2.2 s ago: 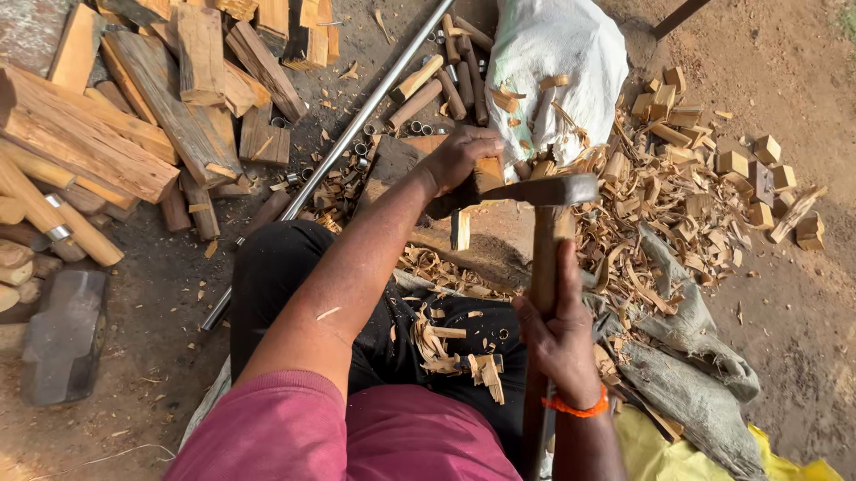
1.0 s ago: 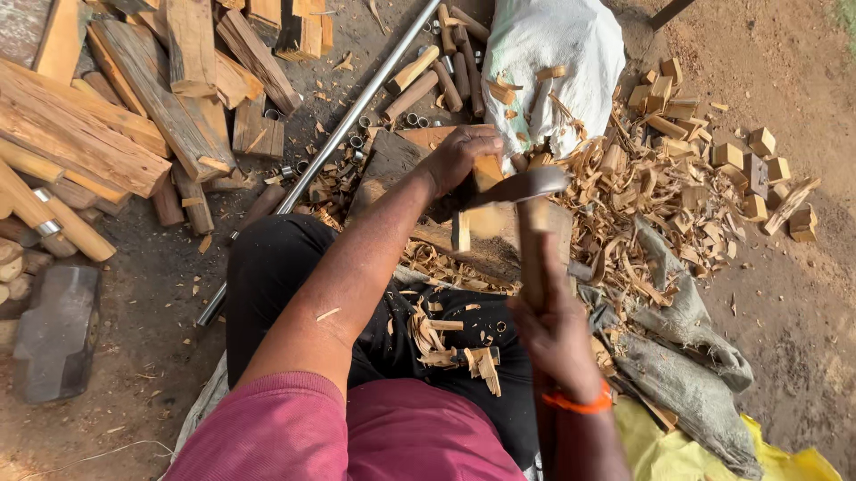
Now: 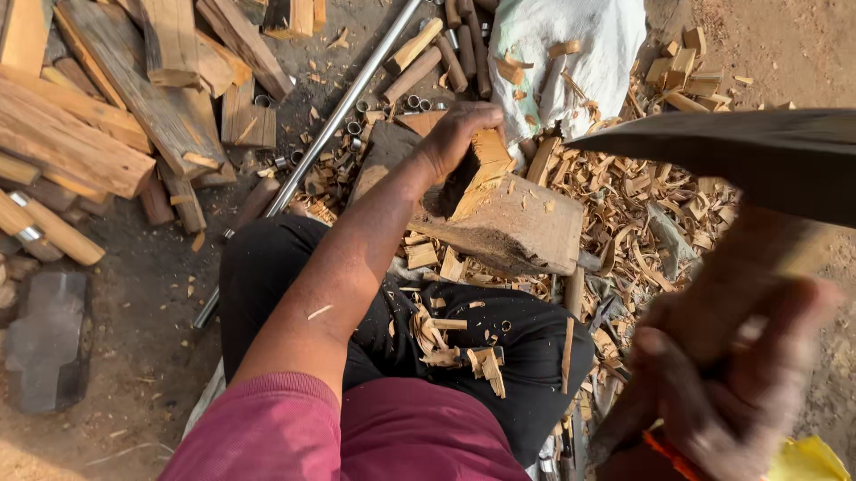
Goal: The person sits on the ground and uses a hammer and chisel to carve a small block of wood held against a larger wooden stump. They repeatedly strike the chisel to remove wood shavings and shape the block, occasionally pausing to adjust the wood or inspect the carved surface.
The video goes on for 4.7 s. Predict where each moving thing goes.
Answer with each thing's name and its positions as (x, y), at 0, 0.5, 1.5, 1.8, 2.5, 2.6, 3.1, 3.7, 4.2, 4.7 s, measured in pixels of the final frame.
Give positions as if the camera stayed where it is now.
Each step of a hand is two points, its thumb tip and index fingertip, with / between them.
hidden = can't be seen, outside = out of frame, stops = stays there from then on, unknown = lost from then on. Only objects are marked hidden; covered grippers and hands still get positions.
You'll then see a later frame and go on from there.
adze with steel head and wooden handle: (756, 247) (553, 225) (562, 230) (565, 230) (580, 234) (575, 231) (544, 229) (549, 225) stops
small wood block with protruding nails: (477, 175) (481, 170) (463, 150) (446, 145) (446, 176) (445, 180) (442, 149) (472, 157) (467, 160) (455, 152)
left hand: (497, 118)/(499, 141) (501, 105)/(499, 127) (459, 119)/(446, 103) (437, 117)/(421, 88) (421, 190)/(430, 161) (413, 187)/(437, 151) (451, 165)/(462, 123) (476, 179)/(475, 137) (458, 175)/(472, 131) (464, 173)/(456, 105)
right hand: (645, 351)/(720, 306) (544, 281)/(582, 209) (528, 294)/(573, 242) (530, 294)/(577, 243) (545, 290)/(598, 242) (543, 287)/(596, 234) (518, 297)/(556, 245) (520, 291)/(562, 239) stops

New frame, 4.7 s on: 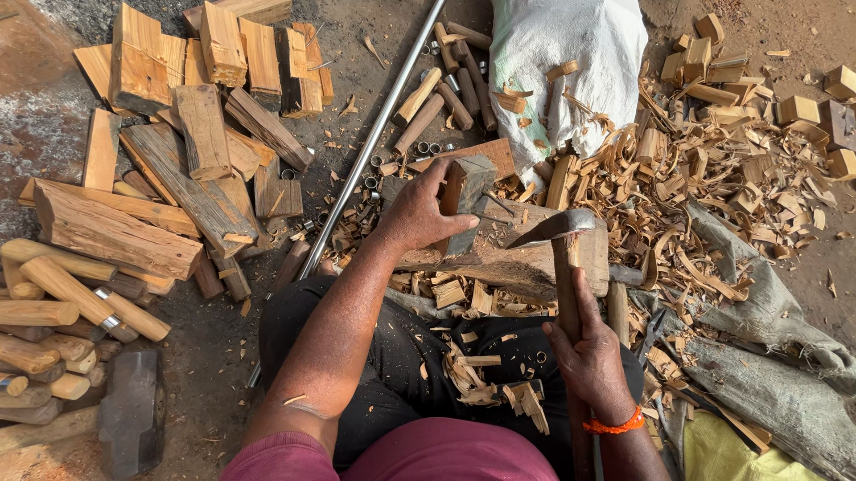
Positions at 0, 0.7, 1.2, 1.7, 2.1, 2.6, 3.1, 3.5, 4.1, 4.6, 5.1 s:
small wood block with protruding nails: (463, 203) (451, 210) (465, 214) (467, 211) (466, 211) (466, 210) (478, 215) (474, 218) (485, 211) (474, 211) (465, 221)
left hand: (474, 222)/(457, 160) (445, 164)/(461, 152) (473, 176)/(470, 166) (475, 174)/(461, 159) (472, 177)/(463, 164) (473, 180)/(451, 160) (471, 177)/(481, 155) (464, 176)/(480, 167) (468, 179)/(444, 143) (447, 158)/(440, 182) (464, 171)/(438, 192)

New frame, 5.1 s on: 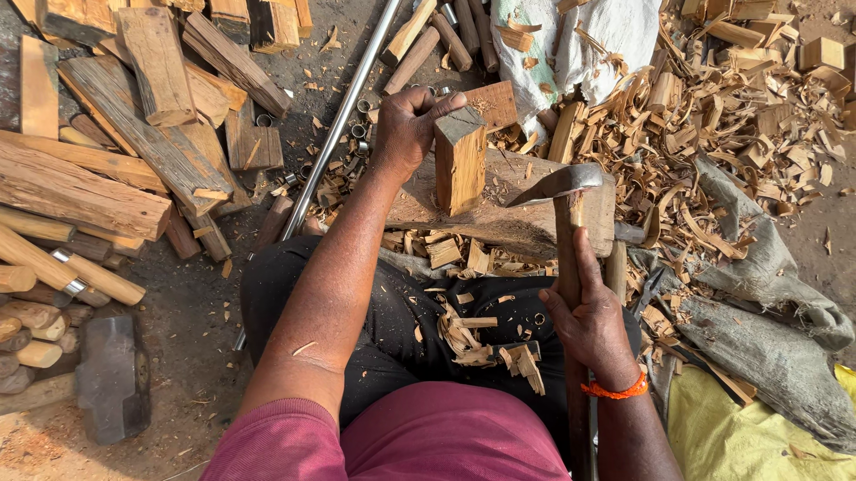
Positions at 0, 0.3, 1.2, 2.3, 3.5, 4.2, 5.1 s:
adze with steel head and wooden handle: (568, 216) (619, 205) (544, 196) (524, 215) (544, 209) (544, 215) (554, 226)
small wood block with protruding nails: (460, 163) (462, 162) (464, 167) (459, 163) (434, 186) (442, 141) (456, 159)
left hand: (460, 104)/(431, 128) (467, 101)/(431, 124) (463, 104)/(431, 123) (458, 92)/(428, 116) (401, 187)/(414, 153) (444, 166)/(432, 96) (444, 109)/(476, 114)
right hand: (543, 294)/(583, 228) (589, 308)/(646, 234) (535, 288)/(566, 214) (513, 290)/(540, 210) (530, 285)/(558, 222) (531, 291)/(559, 229) (537, 299)/(569, 234)

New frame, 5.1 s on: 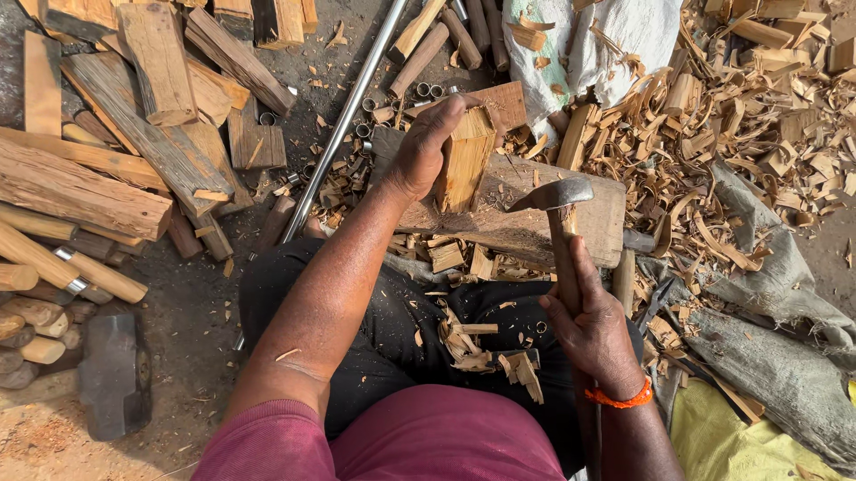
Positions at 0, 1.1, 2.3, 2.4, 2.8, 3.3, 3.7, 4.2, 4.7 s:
adze with steel head and wooden handle: (564, 230) (833, 254) (574, 222) (586, 249) (595, 297) (575, 255) (568, 231) (576, 235) (575, 239)
small wood block with protruding nails: (464, 160) (472, 164) (433, 139) (373, 114) (358, 108) (439, 147) (467, 177) (449, 181) (433, 172)
left hand: (452, 109)/(485, 114) (478, 125)/(494, 122) (392, 79)/(434, 86) (294, 70)/(360, 70) (284, 121)/(325, 79) (401, 67)/(452, 104) (456, 116)/(483, 138) (449, 105)/(468, 138) (426, 90)/(449, 135)
right hand: (545, 305)/(580, 239) (642, 312)/(756, 224) (561, 302)/(605, 231) (557, 315)/(601, 251) (561, 350)/(613, 300) (551, 322)/(593, 264) (545, 305)/(589, 242) stops

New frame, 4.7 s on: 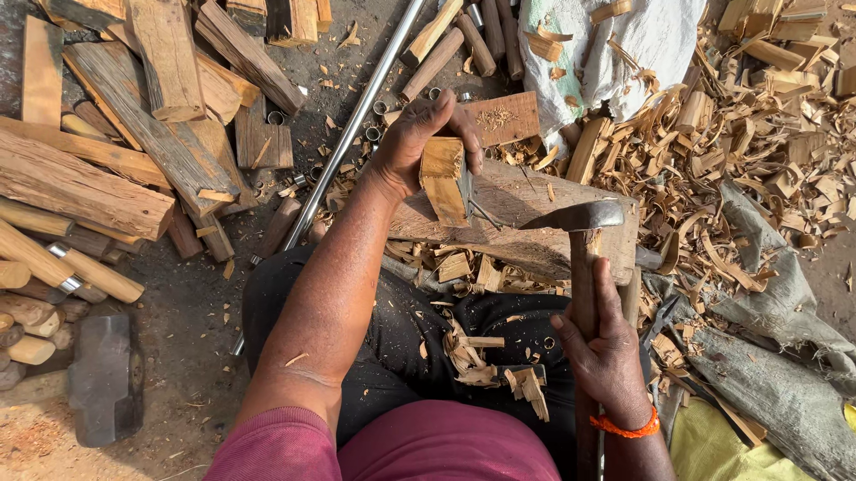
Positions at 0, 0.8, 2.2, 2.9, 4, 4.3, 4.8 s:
adze with steel head and wooden handle: (586, 254) (588, 251) (588, 252) (778, 309) (743, 269) outside (649, 282)
small wood block with protruding nails: (447, 180) (449, 167) (490, 181) (505, 195) (503, 189) (509, 182) (528, 188)
left hand: (445, 96)/(465, 143) (446, 106)/(461, 103) (506, 224)/(515, 133) (529, 220)/(510, 167) (528, 212)/(503, 157) (531, 210)/(507, 153) (543, 221)/(523, 159)
right hand: (557, 321)/(607, 258) (559, 322)/(607, 259) (560, 321)/(608, 260) (665, 395)/(807, 332) (650, 366)/(745, 285) (665, 389)/(809, 295) (593, 358)/(670, 282)

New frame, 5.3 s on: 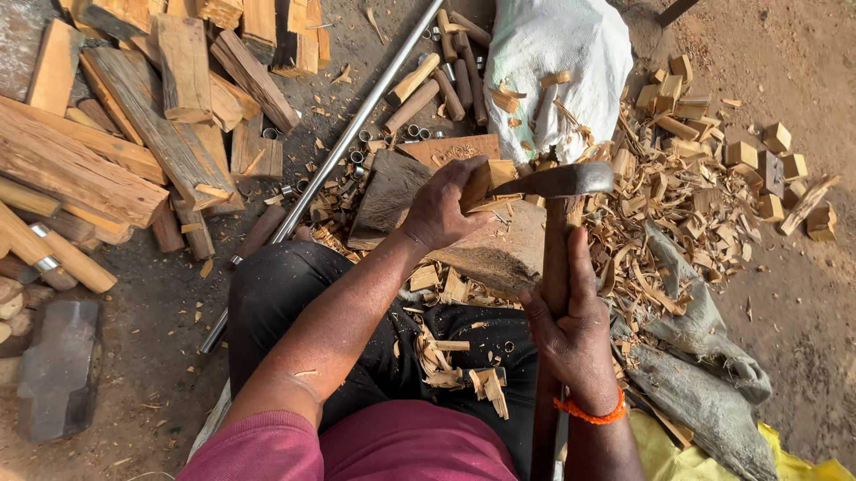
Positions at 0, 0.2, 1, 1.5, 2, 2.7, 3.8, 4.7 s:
adze with steel head and wooden handle: (563, 224) (546, 188) (834, 313) (571, 218) (580, 218) (556, 214) (546, 226) (631, 231)
small wood block with protruding nails: (488, 187) (476, 172) (484, 196) (488, 195) (510, 192) (488, 192) (481, 196) (468, 211)
left hand: (489, 217)/(482, 156) (486, 204)/(472, 152) (487, 224)/(476, 175) (491, 239)/(481, 164) (402, 133)/(392, 99) (400, 128)/(402, 113) (425, 136)/(439, 125) (480, 187)/(478, 162)
right hand: (527, 298)/(584, 233) (520, 272)/(568, 200) (675, 346)/(849, 281) (548, 310)/(602, 237) (553, 282)/(619, 202) (544, 303)/(583, 244) (523, 292)/(570, 221) (591, 309)/(656, 238)

